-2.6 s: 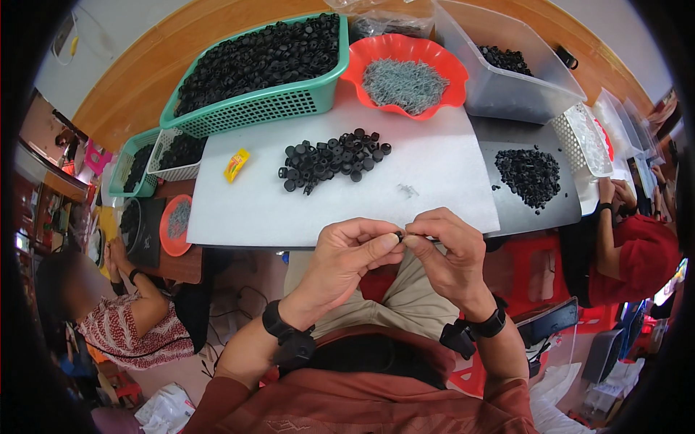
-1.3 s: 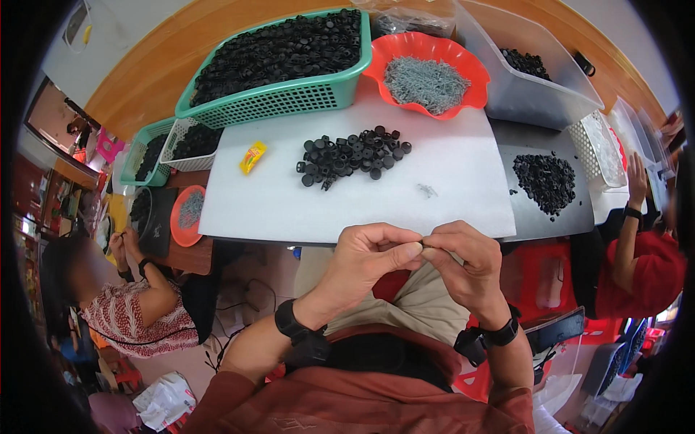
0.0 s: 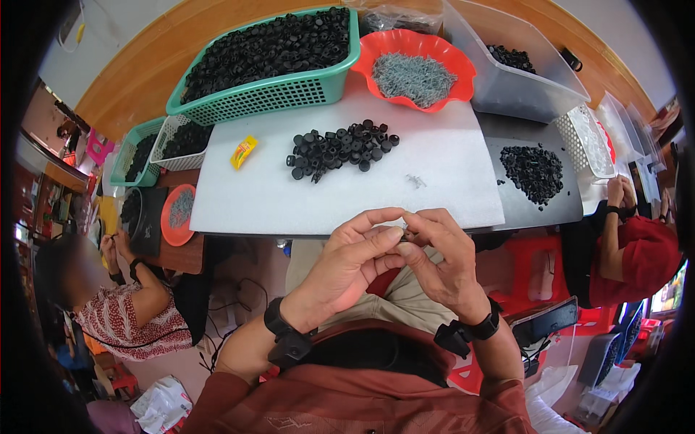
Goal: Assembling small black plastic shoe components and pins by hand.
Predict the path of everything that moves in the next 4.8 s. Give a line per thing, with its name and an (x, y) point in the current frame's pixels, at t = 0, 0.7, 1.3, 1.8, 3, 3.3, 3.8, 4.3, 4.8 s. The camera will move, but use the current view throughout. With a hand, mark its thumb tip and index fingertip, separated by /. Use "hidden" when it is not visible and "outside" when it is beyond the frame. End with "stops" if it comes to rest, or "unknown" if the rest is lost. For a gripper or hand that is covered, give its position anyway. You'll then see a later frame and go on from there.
small black plastic insert: (407, 234) (404, 230) (402, 235) (415, 226) (431, 220) (425, 218) (416, 219) (400, 218) (396, 221)
round black plastic cap: hidden hidden hidden hidden (377, 196) (387, 204) (380, 207) (384, 214) (389, 219)
left hand: (390, 229)/(400, 214) (385, 227)/(398, 217) (388, 229)/(396, 223) (387, 215)/(382, 199) (380, 208)/(377, 187) (379, 203)/(387, 196) (366, 205)/(375, 194) (366, 210)/(376, 201) (373, 219)/(383, 208)
right hand: (401, 246)/(404, 217) (405, 239)/(411, 224) (399, 241)/(407, 226) (412, 231)/(423, 219) (428, 228)/(435, 216) (421, 227)/(428, 213) (411, 226)/(420, 211) (394, 227)/(404, 210) (392, 229)/(401, 212)

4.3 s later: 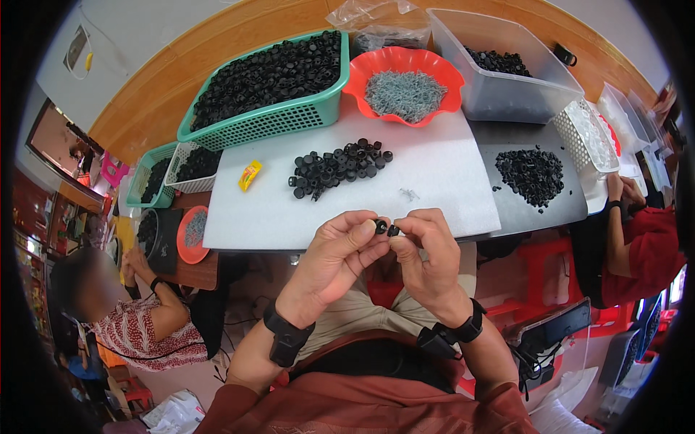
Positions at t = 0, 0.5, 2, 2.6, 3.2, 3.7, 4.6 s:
round black plastic cap: (380, 227) (384, 231) (398, 241) (399, 242) (405, 250) (406, 258) (397, 288)
left hand: (362, 224)/(371, 215) (369, 232)/(379, 222) (383, 244)/(394, 233) (388, 246)/(396, 236) (393, 255)/(400, 244) (396, 264)/(403, 253) (389, 291)/(385, 275)
right hand: (388, 238)/(397, 222) (387, 241)/(394, 224) (400, 249)/(408, 234) (404, 249)/(408, 236) (406, 255)/(413, 246) (402, 264)/(410, 254) (386, 297)/(387, 281)

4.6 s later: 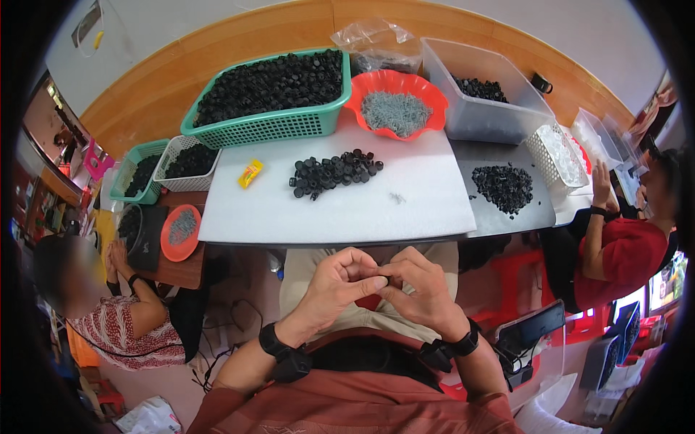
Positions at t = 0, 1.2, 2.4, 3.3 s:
left hand: (381, 282)/(376, 268) (260, 146)/(255, 132) (317, 205)/(310, 195) (312, 207)/(306, 197)
right hand: (377, 289)/(378, 273) (403, 282)/(404, 271) (410, 286)/(410, 277) (420, 265)/(420, 256)

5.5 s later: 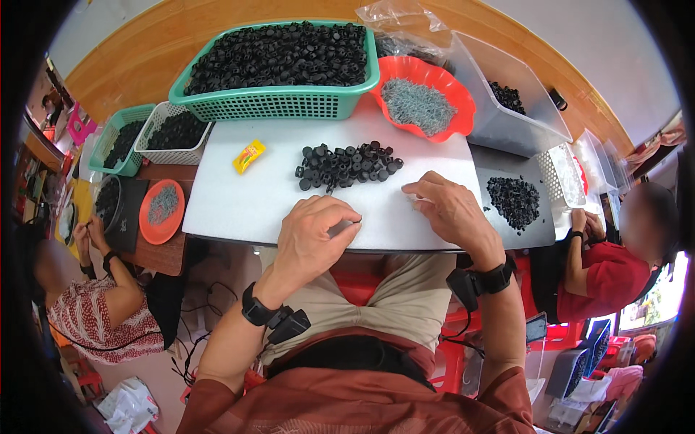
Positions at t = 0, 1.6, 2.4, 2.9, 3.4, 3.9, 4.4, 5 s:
small black plastic insert: hidden (360, 221) (366, 231) (368, 234) (369, 233) (371, 230) stops
small gray metal pin: hidden (393, 224) (372, 229) (373, 232) hidden hidden hidden hidden
left hand: (354, 227)/(351, 221) (356, 232)/(351, 208) (363, 243)/(358, 215) (366, 245)/(361, 220) (368, 242)/(363, 220) (369, 240)/(364, 217) stops
right hand: (423, 203)/(411, 195) (397, 227)/(400, 218) (380, 232)/(379, 224) (381, 238)/(378, 227) (384, 238)/(372, 225) (387, 239)/(374, 219) (390, 238)/(378, 219) (394, 238)/(379, 222)

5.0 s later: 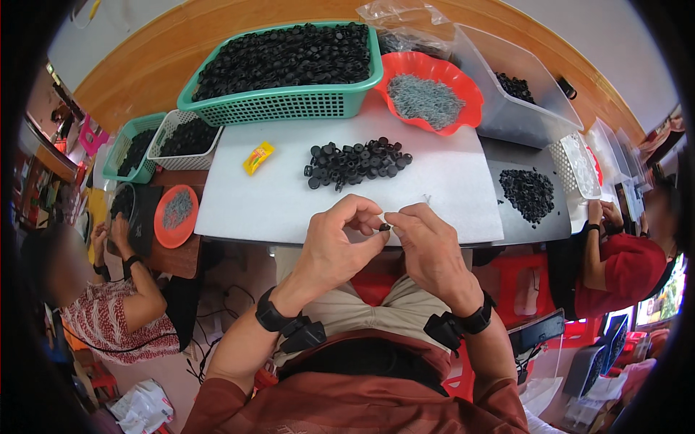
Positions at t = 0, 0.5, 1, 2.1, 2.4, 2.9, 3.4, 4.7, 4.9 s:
small black plastic insert: (384, 227) (384, 225) (387, 218) (405, 229) (405, 228) (418, 234) stops
round black plastic cap: hidden hidden hidden hidden hidden hidden (303, 176) (309, 192) (314, 197)
left hand: (385, 236)/(378, 212) (385, 237)/(386, 219) (376, 224)/(381, 204) (387, 230)/(396, 216) (387, 231)/(396, 216) (303, 179)/(305, 166) (301, 182)/(300, 171) (298, 193)/(306, 180) (299, 196)/(311, 183)
right hand: (405, 234)/(389, 218) (450, 211)/(448, 202) (420, 232)/(424, 216) (398, 233)/(409, 217) (399, 232)/(409, 217) (412, 241)/(422, 224) stops

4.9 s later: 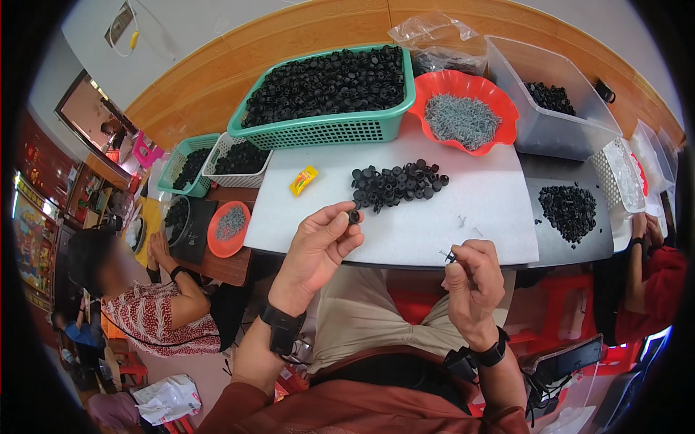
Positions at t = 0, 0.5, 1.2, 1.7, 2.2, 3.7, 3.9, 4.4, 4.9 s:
small black plastic insert: (451, 257) (446, 259) (430, 258) (402, 252) (398, 254) hidden hidden hidden hidden
small gray metal pin: (444, 253) (440, 256) (423, 255) hidden hidden hidden hidden hidden hidden
round black plastic cap: (353, 217) (363, 224) (374, 236) (386, 246) (391, 250) (404, 259) (407, 263) (412, 270) (413, 282)
left hand: (338, 216)/(350, 205) (351, 228)/(361, 213) (358, 238)/(368, 223) (370, 250)/(381, 232) (376, 253)/(387, 237) (393, 266)/(401, 253) (395, 270)/(404, 255) (402, 278)/(409, 263) (401, 286)/(408, 272)
right hand: (445, 264)/(453, 250) (441, 267)/(450, 252) (426, 266)/(434, 249) (400, 261)/(408, 244) (396, 263)/(402, 246) (410, 268)/(413, 251) (411, 270)/(414, 254) (413, 277)/(421, 264) (413, 287)/(417, 265)

